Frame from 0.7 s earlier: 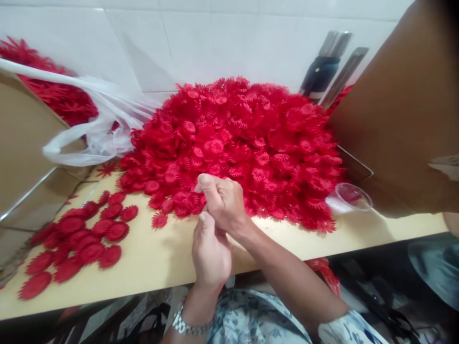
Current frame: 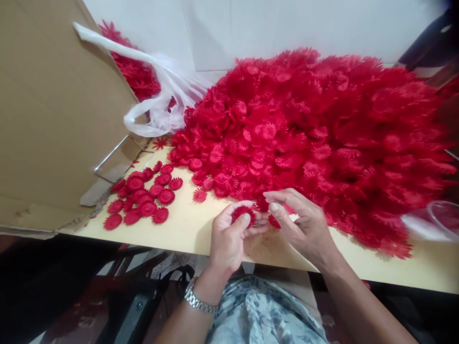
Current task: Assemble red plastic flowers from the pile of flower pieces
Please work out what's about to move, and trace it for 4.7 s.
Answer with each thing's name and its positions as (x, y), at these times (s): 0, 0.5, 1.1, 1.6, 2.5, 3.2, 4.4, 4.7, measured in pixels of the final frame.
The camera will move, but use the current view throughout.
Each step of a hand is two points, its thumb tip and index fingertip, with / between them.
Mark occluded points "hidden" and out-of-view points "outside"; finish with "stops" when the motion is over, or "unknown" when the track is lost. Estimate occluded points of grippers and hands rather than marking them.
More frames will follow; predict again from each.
red plastic flower of stacked petal layers: (243, 216) (251, 231) (254, 224) (245, 224) (250, 224) (248, 227) (251, 219) (252, 222)
left hand: (253, 214)/(251, 207) (256, 211)/(253, 231) (250, 205)/(256, 223) (252, 216)/(251, 227) (243, 209)/(250, 233) (242, 211)/(243, 234) (245, 208)/(255, 216) (247, 211)/(257, 210)
right hand: (271, 206)/(263, 198) (264, 222)/(260, 215) (276, 180)/(270, 188) (274, 189)/(264, 184) (251, 223)/(248, 222) (252, 224)/(246, 220) (258, 210)/(254, 217) (257, 212)/(254, 219)

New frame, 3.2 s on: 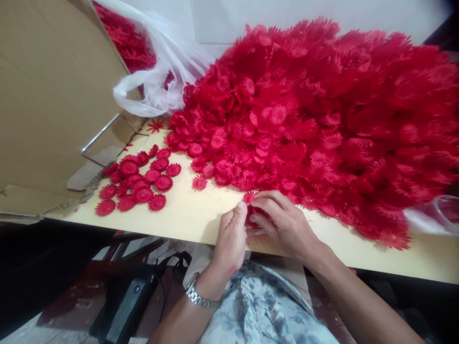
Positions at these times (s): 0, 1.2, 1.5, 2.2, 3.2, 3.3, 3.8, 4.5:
left hand: (246, 199)/(245, 223) (251, 196)/(260, 205) (253, 199)/(263, 199) (258, 206)/(258, 196) (252, 198)/(250, 220) (252, 198)/(249, 220) (259, 211)/(256, 219) (253, 205)/(253, 215)
right hand: (255, 213)/(249, 209) (263, 199)/(259, 206) (263, 201)/(259, 208) (291, 155)/(281, 155) (260, 200)/(261, 207) (260, 199)/(260, 205) (259, 200)/(263, 211) (254, 212)/(254, 204)

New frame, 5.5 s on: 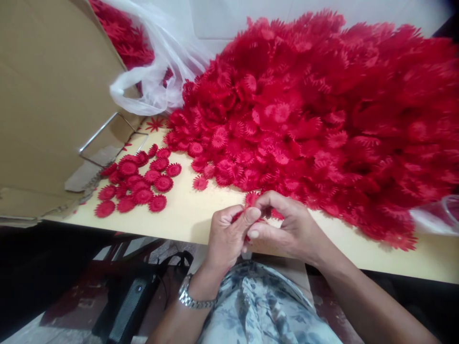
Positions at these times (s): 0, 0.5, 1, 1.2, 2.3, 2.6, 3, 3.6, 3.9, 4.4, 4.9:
red plastic flower of stacked petal layers: (245, 221) (250, 225) (245, 226) (251, 225) (250, 226) (247, 221) (244, 227) (250, 225) (243, 211) (239, 207) (242, 203)
left hand: (254, 206)/(249, 229) (263, 218)/(263, 219) (252, 203)/(251, 225) (249, 204)/(258, 221) (254, 212)/(254, 228) (257, 217)/(258, 213) (253, 210)/(250, 229) (253, 210)/(251, 228) (251, 204)/(250, 209) (244, 199)/(239, 214) (249, 193)/(245, 207)
right hand: (250, 223)/(258, 220) (292, 160)/(285, 160) (250, 219)/(253, 215) (254, 214)/(253, 222) (259, 203)/(259, 211) (295, 156)/(288, 156) (262, 207)/(260, 206) (294, 150)/(288, 159) (288, 164)/(282, 161) (279, 161)/(278, 146) (278, 166)/(271, 159)

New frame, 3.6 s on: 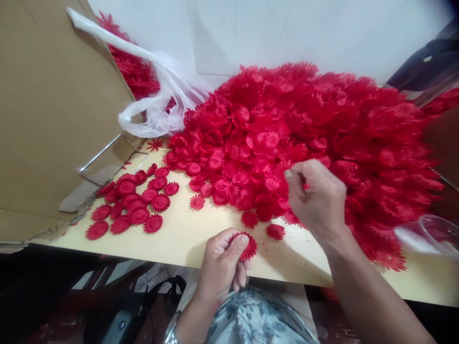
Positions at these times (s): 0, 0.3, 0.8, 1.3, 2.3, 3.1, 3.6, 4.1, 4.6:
red plastic flower of stacked petal layers: (247, 247) (240, 232) (235, 228) (239, 224) (243, 230) (254, 235) (236, 220) (255, 217) (263, 221)
left hand: (249, 230)/(248, 249) (247, 224)/(246, 230) (240, 220)/(236, 235) (245, 214)/(241, 228) (247, 219)/(247, 227) (261, 231)/(258, 237) (247, 216)/(241, 214) (270, 214)/(259, 214) (254, 208)/(270, 207)
right hand: (284, 175)/(280, 181) (280, 186)/(275, 183) (272, 182)/(270, 169) (271, 188)/(265, 181) (257, 229)/(255, 227) (261, 218)/(259, 229) (311, 167)/(304, 164) (413, 233)/(411, 243) (390, 243)/(376, 222)

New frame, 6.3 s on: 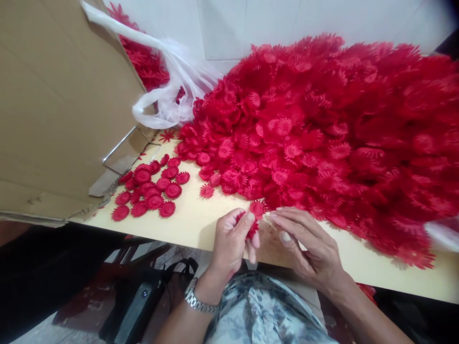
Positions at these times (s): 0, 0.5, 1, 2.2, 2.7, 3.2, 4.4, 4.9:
red plastic flower of stacked petal layers: (249, 226) (256, 236) (249, 217) (258, 222) (247, 218) (248, 224) (256, 216) (256, 217)
left hand: (256, 210)/(255, 226) (262, 213)/(254, 239) (255, 207)/(259, 217) (264, 213)/(267, 227) (257, 212)/(259, 211) (255, 210)/(253, 229) (257, 208)/(266, 216) (255, 213)/(262, 213)
right hand: (284, 235)/(270, 220) (259, 226)/(257, 233) (300, 164)/(292, 150) (270, 196)/(270, 207) (308, 152)/(299, 155) (273, 203)/(267, 204) (255, 214)/(256, 218) (264, 204)/(255, 209)

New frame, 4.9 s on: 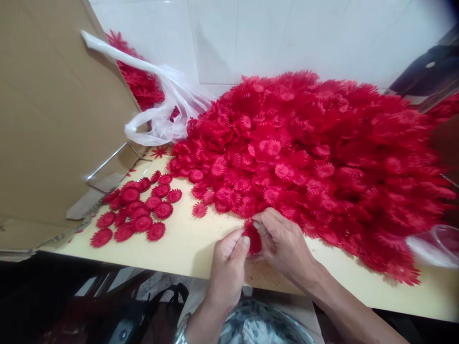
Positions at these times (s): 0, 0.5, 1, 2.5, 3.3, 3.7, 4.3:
red plastic flower of stacked petal layers: (252, 239) (244, 236) (253, 241) (253, 245) (256, 246) (253, 248) (247, 234)
left hand: (251, 234)/(258, 233) (242, 227)/(251, 226) (250, 233)/(259, 245) (251, 234)/(262, 241) (259, 240)/(268, 253) (255, 238)/(262, 257) (245, 226)/(251, 221)
right hand: (259, 225)/(250, 230) (275, 197)/(271, 183) (254, 231)/(250, 237) (252, 232)/(249, 242) (273, 229)/(263, 239) (303, 173)/(294, 160) (291, 180)/(284, 169)

